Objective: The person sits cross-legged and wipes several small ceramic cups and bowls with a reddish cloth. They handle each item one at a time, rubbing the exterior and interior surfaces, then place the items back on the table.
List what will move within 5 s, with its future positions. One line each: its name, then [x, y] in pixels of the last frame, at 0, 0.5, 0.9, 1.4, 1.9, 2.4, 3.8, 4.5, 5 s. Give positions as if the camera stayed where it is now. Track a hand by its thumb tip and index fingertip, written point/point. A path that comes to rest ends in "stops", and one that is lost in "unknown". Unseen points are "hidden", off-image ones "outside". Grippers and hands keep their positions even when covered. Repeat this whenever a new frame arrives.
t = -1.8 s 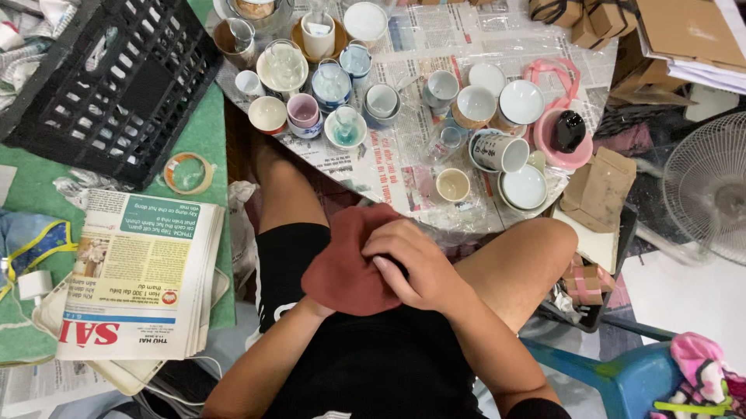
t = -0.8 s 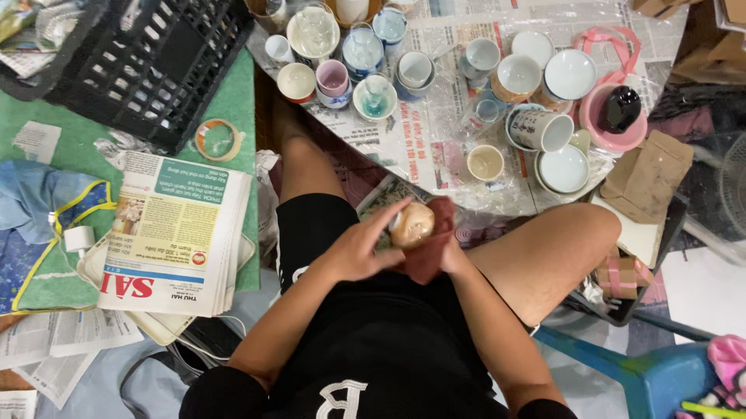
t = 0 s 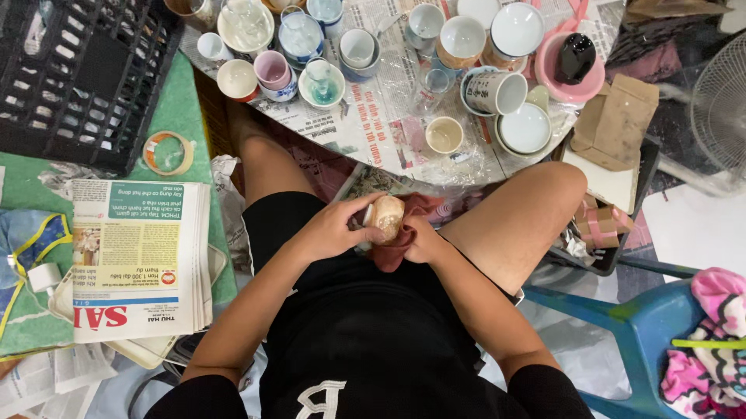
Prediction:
reddish cloth: [399, 240] [419, 228] [409, 223] [394, 234] [409, 218] [347, 244] [391, 195] [446, 189] [452, 189]
small tan bowl with white interior: [385, 218] [398, 215] [389, 205] [377, 213] [383, 207] hidden [375, 209] [391, 128] [385, 109]
left hand: [383, 239]/[384, 192] [387, 246]/[403, 192] [392, 219]/[394, 174] [384, 229]/[385, 198] [387, 236]/[394, 185] [383, 237]/[386, 200] [387, 221]/[380, 180] [394, 154]/[387, 104] [384, 131]/[375, 84]
right hand: [385, 241]/[374, 222] [401, 219]/[392, 199] [393, 233]/[381, 212] [393, 237]/[385, 225] [410, 195]/[394, 186] [355, 229]/[337, 194] [411, 184]/[401, 200] [497, 175]/[467, 163] [506, 179]/[477, 163]

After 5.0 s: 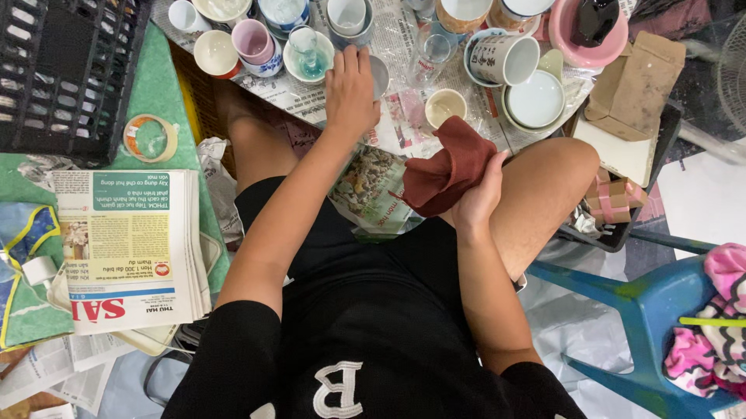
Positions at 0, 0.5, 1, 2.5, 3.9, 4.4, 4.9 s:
reddish cloth: [448, 168] [486, 160] [507, 145] [410, 189] [347, 224] [336, 209] [373, 235]
small tan bowl with white interior: [374, 77] [363, 67] stops
cream ribbed cup: [445, 107] [445, 107] [439, 111] [366, 203] [317, 200] [327, 212] [337, 224]
left hand: [375, 102]/[363, 48] [407, 111]/[396, 72] [446, 136]/[429, 91] [364, 213]/[351, 175] [297, 182]/[349, 166] [327, 191]/[364, 175] [327, 239]/[337, 195]
right hand: [507, 156]/[476, 138] [551, 175]/[532, 133] [558, 184]/[548, 145] [392, 204]/[379, 181] [371, 233]/[384, 173] [350, 208]/[374, 198] [367, 254]/[342, 240]

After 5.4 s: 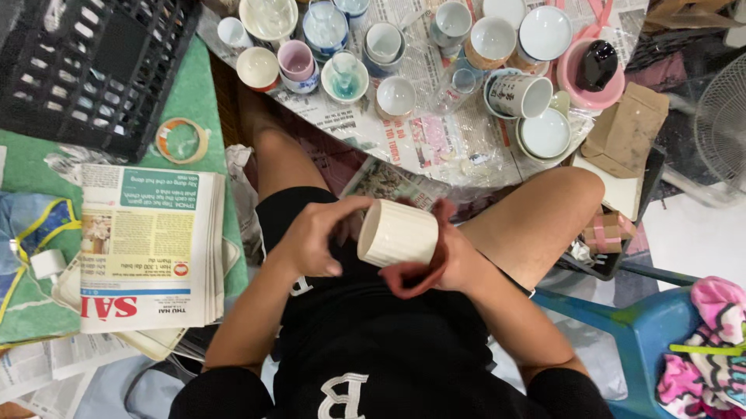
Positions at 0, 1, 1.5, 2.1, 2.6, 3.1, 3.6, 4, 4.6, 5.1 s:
reddish cloth: [427, 262] [427, 250] [434, 231] [437, 233] [403, 234] [398, 224] [402, 231] [421, 223] [449, 158] [489, 147]
cream ribbed cup: [397, 234] [405, 236] [407, 215] [416, 216] [386, 209] [383, 203] [383, 213] [386, 211] [388, 212] [381, 203]
left hand: [338, 272]/[377, 201] [385, 259]/[415, 219] [387, 418]/[354, 398] [391, 216]/[379, 200] [379, 236]/[376, 195] [368, 206]/[373, 186] [376, 234]/[384, 195] [377, 242]/[371, 188] [369, 221]/[378, 189] [360, 213]/[373, 181]
right hand: [402, 274]/[394, 248] [417, 245]/[410, 218] [422, 233]/[422, 210] [422, 233]/[421, 226] [401, 220]/[383, 211] [392, 234]/[373, 222] [382, 232]/[373, 225] [417, 221]/[402, 196] [469, 150]/[466, 140] [499, 133]/[499, 120]

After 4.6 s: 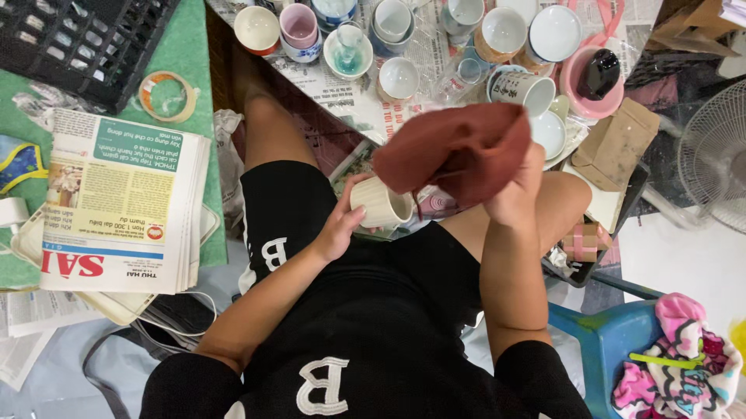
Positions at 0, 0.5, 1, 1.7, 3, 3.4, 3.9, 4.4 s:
reddish cloth: [455, 151] [494, 145] [357, 235] [399, 214] [449, 198] [444, 199] [437, 198] [437, 197]
cream ribbed cup: [381, 203] [376, 191] hidden hidden [385, 196] [400, 109] [411, 67] [407, 75]
left hand: [362, 210]/[372, 177] [353, 200]/[368, 169] [376, 214]/[383, 178] [389, 225]/[392, 182] [377, 226]/[395, 175] [413, 133]/[399, 87] [423, 91]/[416, 34] [416, 99]/[410, 41]
right hand: [476, 145]/[474, 135] [507, 132]/[507, 118] [361, 244]/[347, 178] [430, 195]/[413, 180] [494, 177]/[473, 163] [487, 185]/[468, 169] [477, 185]/[459, 171] [473, 185]/[453, 170]

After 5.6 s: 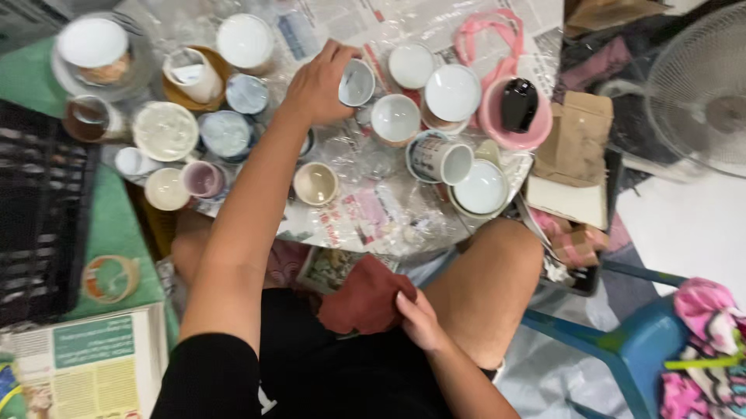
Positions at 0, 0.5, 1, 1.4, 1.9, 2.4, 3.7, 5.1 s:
reddish cloth: [366, 297] [379, 282] [381, 276] [364, 282] [278, 328] [310, 402] [318, 329] [292, 306]
white cup with blue pattern: [356, 83] [286, 194] [302, 314] [261, 295] [298, 332] [292, 366] [226, 313] hidden
left hand: [349, 105]/[353, 60] [296, 229]/[261, 163] [300, 342]/[305, 284] [217, 312]/[250, 281] [269, 312]/[292, 287] [289, 404]/[271, 342] [192, 310]/[237, 296] [279, 290]/[310, 272]
right hand: [402, 297]/[388, 278] [416, 275]/[402, 250] [424, 266]/[405, 243] [399, 272]/[388, 261] [304, 368]/[300, 354] [315, 370]/[310, 365] [362, 316]/[368, 310] outside/[242, 416]

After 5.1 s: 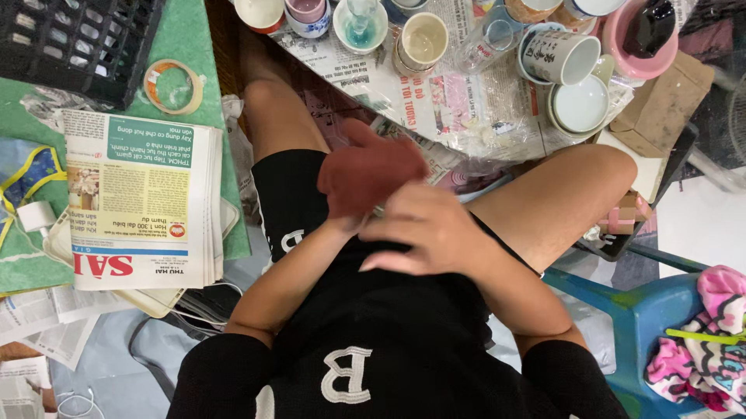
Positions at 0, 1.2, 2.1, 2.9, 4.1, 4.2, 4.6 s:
reddish cloth: [371, 175] [413, 146] [366, 159] [432, 188] [405, 124] [404, 119] [428, 118]
white cup with blue pattern: hidden [394, 160] hidden [424, 168] [396, 152] [417, 144] [413, 145]
left hand: [366, 153]/[397, 147] [367, 138]/[407, 136] [372, 142]/[409, 144] [430, 203]/[430, 144] [392, 149]/[406, 119] [418, 169]/[413, 118] [419, 163]/[416, 120]
right hand: [360, 264]/[360, 226] [457, 207]/[457, 182] [372, 205]/[362, 150] [425, 192]/[411, 167] [447, 157]/[445, 103] [462, 137]/[425, 110] [441, 139]/[445, 106]

